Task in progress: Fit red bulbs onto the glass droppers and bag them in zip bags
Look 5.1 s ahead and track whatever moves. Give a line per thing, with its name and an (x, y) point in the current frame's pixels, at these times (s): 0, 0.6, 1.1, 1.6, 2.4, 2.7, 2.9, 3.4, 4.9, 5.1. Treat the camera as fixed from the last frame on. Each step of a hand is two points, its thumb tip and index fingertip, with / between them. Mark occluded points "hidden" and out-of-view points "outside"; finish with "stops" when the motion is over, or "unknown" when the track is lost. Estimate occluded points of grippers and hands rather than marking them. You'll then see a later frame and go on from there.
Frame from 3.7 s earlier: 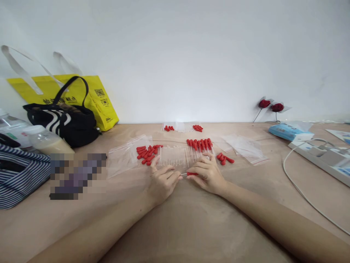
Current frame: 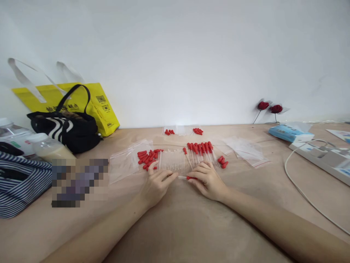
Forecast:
red rubber bulb: (190, 178) (193, 181) (193, 179) (192, 179) (194, 179) (192, 178) (195, 176) (190, 147) hidden hidden
clear glass dropper tube: (179, 178) (181, 181) (183, 179) (183, 179) (183, 179) (183, 179) (184, 180) (193, 160) hidden hidden
left hand: (170, 177)/(178, 177) (173, 180)/(182, 181) (180, 180)/(184, 181) (183, 180)/(186, 177) (184, 178)/(183, 181) (183, 179)/(183, 180) (184, 179)/(185, 181) (178, 168)/(178, 168) (177, 163)/(176, 169) (174, 172)/(178, 173)
right hand: (190, 181)/(187, 179) (190, 185)/(189, 183) (192, 181)/(189, 178) (193, 181)/(189, 177) (191, 183)/(188, 177) (194, 179)/(187, 179) (192, 181)/(189, 177) (194, 143)/(194, 136) (219, 160)/(220, 160) (218, 160)/(220, 160)

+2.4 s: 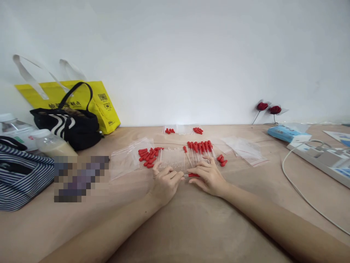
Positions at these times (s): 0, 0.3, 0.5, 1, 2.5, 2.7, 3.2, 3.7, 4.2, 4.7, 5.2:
red rubber bulb: (194, 175) (191, 175) (195, 173) (190, 145) hidden hidden hidden hidden hidden hidden hidden
clear glass dropper tube: (183, 176) (183, 176) (184, 177) (193, 157) hidden hidden hidden hidden hidden hidden hidden
red rubber bulb: hidden hidden hidden hidden (220, 157) (220, 157) (218, 147) (197, 178) (195, 172) (195, 173) (195, 176)
clear glass dropper tube: hidden hidden hidden hidden (179, 161) (180, 167) (181, 173) (182, 173) (183, 173) (184, 173) (184, 176)
left hand: (183, 175)/(183, 178) (183, 175)/(183, 177) (183, 176)/(184, 177) (178, 165)/(178, 165) (177, 161)/(176, 166) (174, 169)/(178, 170) (176, 172)/(180, 175) (177, 173)/(180, 175) (177, 173)/(181, 175) (178, 174)/(182, 175) (178, 176)/(185, 177)
right hand: (190, 180)/(188, 174) (193, 176)/(187, 176) (191, 178)/(189, 174) (194, 141)/(194, 135) (218, 158)/(219, 159) (217, 158)/(219, 158) (217, 149)/(215, 147) (196, 182)/(196, 178) (194, 175)/(192, 175) (193, 176)/(190, 176) (192, 179)/(188, 177)

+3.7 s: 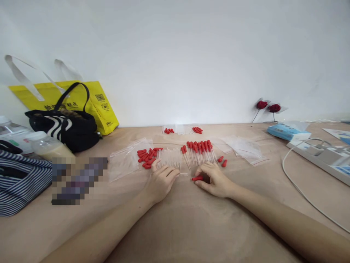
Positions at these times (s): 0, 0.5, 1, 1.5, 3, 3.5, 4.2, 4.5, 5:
red rubber bulb: (197, 178) (195, 173) (195, 173) (195, 177) (196, 178) (194, 168) (188, 143) (186, 148) hidden
clear glass dropper tube: (182, 174) (183, 174) (183, 174) (184, 177) (185, 179) (185, 175) (188, 156) (188, 160) hidden
left hand: (176, 174)/(180, 176) (177, 174)/(181, 176) (178, 175)/(182, 176) (178, 177)/(184, 178) (182, 179)/(184, 182) (182, 177)/(185, 176) (177, 173)/(179, 174) (176, 168)/(176, 167) (182, 158)/(180, 157)
right hand: (196, 183)/(196, 178) (194, 176)/(192, 176) (193, 177)/(190, 177) (192, 180)/(188, 178) (189, 181)/(189, 181) (194, 170)/(191, 165) (186, 145)/(186, 143) (195, 142)/(196, 142) (231, 167)/(227, 163)

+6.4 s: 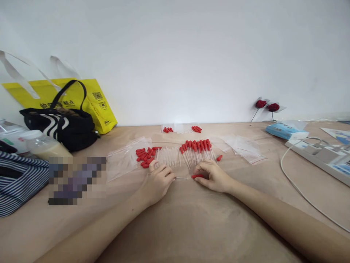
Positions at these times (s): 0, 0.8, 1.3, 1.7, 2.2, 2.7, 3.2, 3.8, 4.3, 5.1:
red rubber bulb: (197, 176) (195, 176) (194, 178) (191, 177) (191, 176) (193, 177) (194, 177) (191, 177) (183, 147) (181, 151)
clear glass dropper tube: (181, 178) (181, 176) (183, 178) (183, 177) (183, 177) (183, 177) (184, 178) (183, 178) (184, 171) (184, 161)
left hand: (173, 176)/(176, 179) (175, 176)/(179, 178) (177, 178)/(179, 181) (180, 178)/(182, 178) (182, 177)/(183, 176) (181, 177)/(181, 180) (181, 177)/(182, 179) (181, 178)/(183, 179) (183, 153)/(182, 158) (180, 155)/(178, 158)
right hand: (197, 179)/(195, 176) (191, 179)/(189, 178) (190, 182)/(187, 180) (192, 180)/(185, 180) (192, 176)/(189, 174) (191, 179)/(189, 178) (191, 181)/(188, 176) (190, 180)/(186, 178) (218, 148)/(216, 149) (221, 158)/(217, 160)

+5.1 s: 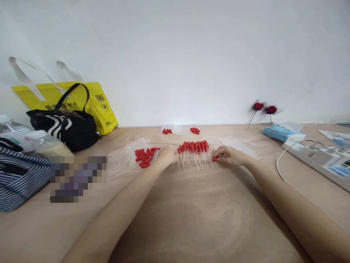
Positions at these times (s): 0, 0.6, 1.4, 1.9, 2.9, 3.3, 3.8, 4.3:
red rubber bulb: (215, 158) (213, 151) (193, 178) (191, 175) (189, 180) (187, 181) (190, 176) (189, 180)
clear glass dropper tube: hidden (172, 155) (177, 182) (180, 179) stops
left hand: (178, 155)/(176, 158) (174, 156)/(172, 162) (171, 182)/(169, 184) (177, 178)/(176, 181) (180, 180)/(180, 183) (181, 180)/(179, 183) (178, 177)/(179, 179) (177, 178)/(177, 183)
right hand: (218, 159)/(214, 161) (213, 155)/(210, 152) (195, 181)/(195, 178) (190, 179)/(189, 179) (187, 183)/(186, 183) (185, 183)/(184, 182) (188, 179)/(188, 177) (187, 183)/(186, 182)

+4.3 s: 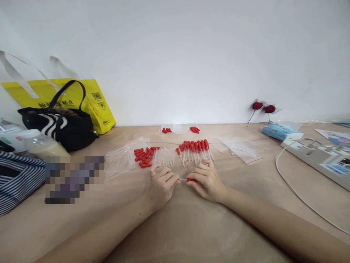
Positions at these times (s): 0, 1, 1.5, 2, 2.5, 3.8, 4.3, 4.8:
red rubber bulb: (191, 180) (178, 148) (178, 147) (181, 145) stops
clear glass dropper tube: (182, 180) (172, 158) hidden hidden hidden hidden hidden hidden
left hand: (178, 178)/(178, 182) (174, 158)/(173, 165) (181, 155)/(181, 157) (183, 152)/(182, 154) (167, 146)/(168, 145) (156, 155)/(158, 152) (156, 158)/(154, 157) (155, 156)/(153, 156)
right hand: (188, 182)/(187, 181) (208, 152)/(207, 152) (211, 153)/(209, 153) (210, 153)/(209, 154) (210, 154)/(208, 155) (190, 162)/(190, 164) (163, 161)/(166, 160) (165, 159)/(168, 158)

